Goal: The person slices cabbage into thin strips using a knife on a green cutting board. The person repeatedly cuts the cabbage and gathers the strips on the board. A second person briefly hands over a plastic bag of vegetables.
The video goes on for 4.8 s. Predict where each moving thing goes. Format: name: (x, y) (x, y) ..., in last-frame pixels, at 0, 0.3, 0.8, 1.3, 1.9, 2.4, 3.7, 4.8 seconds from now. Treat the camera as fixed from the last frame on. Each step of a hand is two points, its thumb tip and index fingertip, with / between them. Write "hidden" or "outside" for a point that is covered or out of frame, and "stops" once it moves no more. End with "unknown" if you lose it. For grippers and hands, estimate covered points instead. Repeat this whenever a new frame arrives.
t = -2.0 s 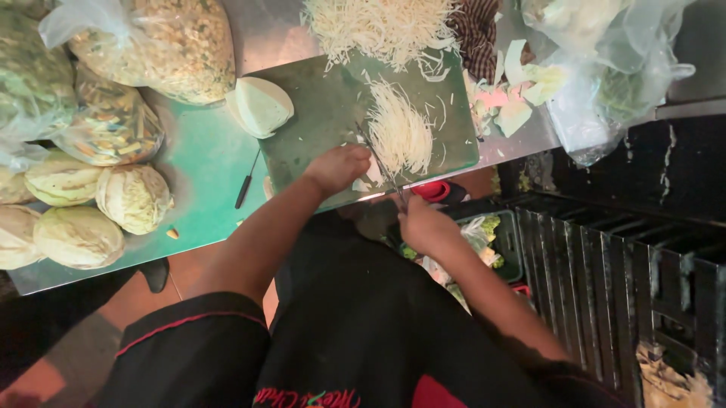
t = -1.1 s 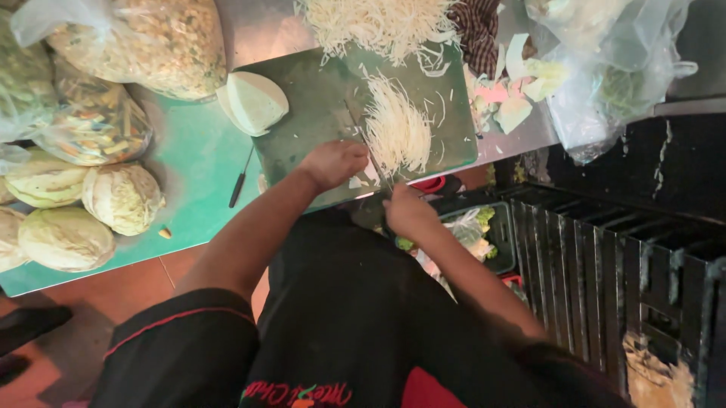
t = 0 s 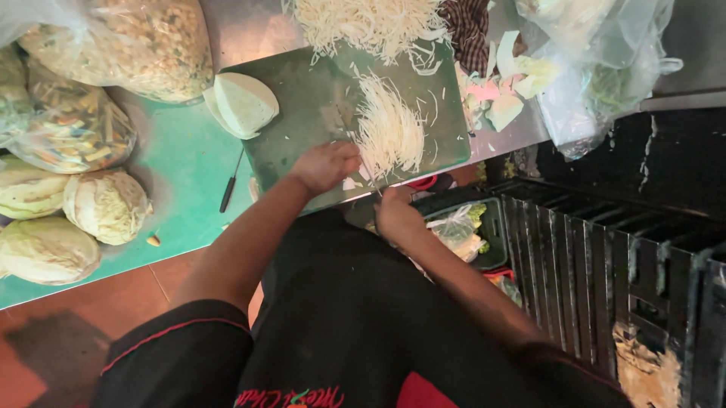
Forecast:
large kitchen knife: (365, 168) (367, 165) (363, 159) (361, 159) (360, 155) (365, 153) (392, 139) (369, 118)
small heap of cabbage strips: (390, 128) (390, 128) (390, 128) (390, 128) (390, 128) (390, 128) (386, 109) hidden
pale cabbage wedge: (243, 104) (243, 104) (243, 104) (243, 104) (243, 104) (243, 104) (243, 104) (263, 102)
left hand: (351, 168)/(356, 163) (350, 168)/(357, 162) (350, 166)/(358, 159) (349, 166)/(359, 160) (354, 163)/(358, 157) (354, 164)/(356, 158) (292, 179)/(291, 168) (276, 107)/(239, 95)
right hand: (375, 206)/(389, 198) (376, 205)/(393, 192) (378, 208)/(391, 196) (373, 204)/(386, 197) (371, 208)/(388, 199) (374, 213)/(392, 201) (422, 152)/(426, 139) (394, 152)/(411, 122)

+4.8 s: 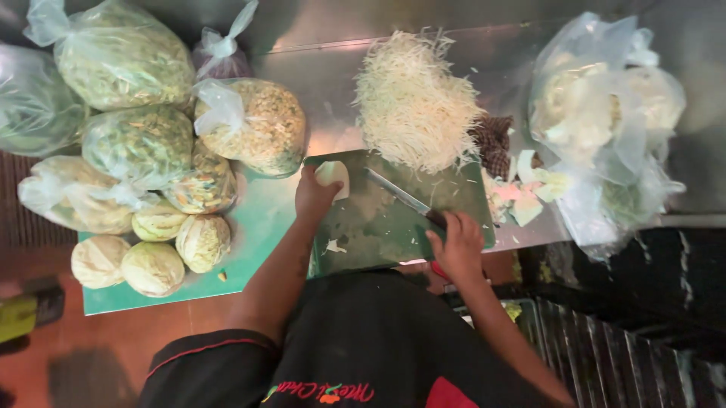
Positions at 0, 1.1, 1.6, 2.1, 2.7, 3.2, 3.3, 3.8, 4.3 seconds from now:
pale cabbage wedge: (332, 179) (424, 265) (384, 270) (382, 268) (382, 267) (381, 271) (380, 271) (383, 270) (377, 244)
left hand: (343, 184)/(317, 172) (415, 249)/(429, 248) (375, 256)/(380, 245) (367, 244)/(376, 243) (370, 230)/(376, 240) (377, 236)/(376, 243) (374, 233)/(373, 243) (375, 241)/(375, 243) (378, 256)/(382, 241)
right hand: (430, 234)/(447, 212) (436, 270)/(444, 244) (381, 284)/(398, 239) (374, 292)/(392, 250) (379, 289)/(378, 246) (371, 274)/(380, 244) (370, 275)/(376, 243) (370, 275)/(383, 249) (389, 284)/(405, 259)

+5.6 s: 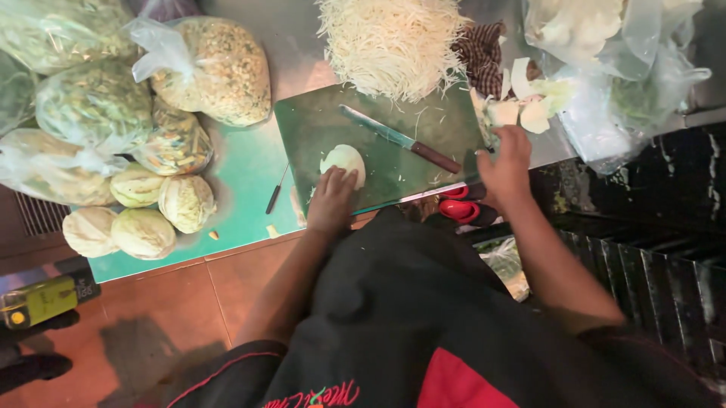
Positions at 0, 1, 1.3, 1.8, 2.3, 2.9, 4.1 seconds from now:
large kitchen knife: (400, 138) (400, 138) (400, 138) (400, 138) (400, 138) (400, 138) (410, 158)
pale cabbage wedge: (344, 165) (366, 179) (364, 185) (361, 194) (350, 200) (345, 195) (362, 194)
left hand: (346, 198)/(355, 171) (360, 187)/(355, 178) (364, 183)/(361, 171) (358, 203)/(354, 188) (355, 205)/(346, 199) (348, 205)/(342, 197) (359, 208)/(364, 190)
right hand: (482, 154)/(494, 130) (367, 183)/(373, 181) (360, 180)/(350, 160) (328, 160)/(326, 153) (331, 167)/(330, 160) (332, 168)/(331, 158) (430, 181)/(434, 170)

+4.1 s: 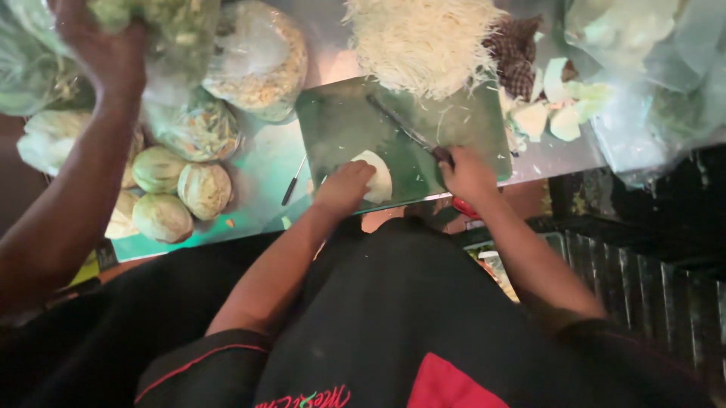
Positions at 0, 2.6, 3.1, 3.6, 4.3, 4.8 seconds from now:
large kitchen knife: (422, 139) hidden hidden hidden (420, 176) (422, 176)
pale cabbage wedge: (370, 177) (400, 180) (397, 180) (390, 189) (392, 174) (400, 179)
left hand: (366, 191)/(373, 172) (393, 177)/(397, 172) (389, 181)/(393, 175) (377, 198)/(378, 185) (387, 191)/(389, 175) (392, 190)/(396, 175)

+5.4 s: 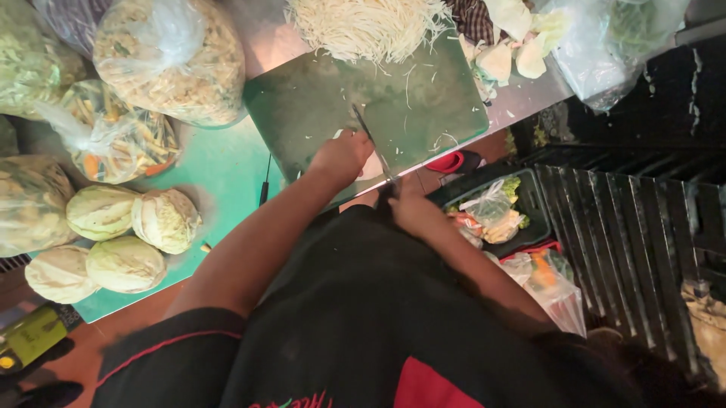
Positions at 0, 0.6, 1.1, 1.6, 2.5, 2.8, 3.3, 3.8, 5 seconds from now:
large kitchen knife: (375, 150) (373, 151) (366, 145) (368, 153) (368, 153) (367, 152) (364, 150) (366, 152) (360, 154)
right hand: (389, 198)/(403, 175) (387, 195)/(400, 180) (384, 189)/(396, 178) (383, 198)/(398, 183) (383, 196)/(397, 180) (383, 195)/(399, 179) (379, 191)/(391, 179) (384, 194)/(396, 181) (383, 200)/(389, 191)

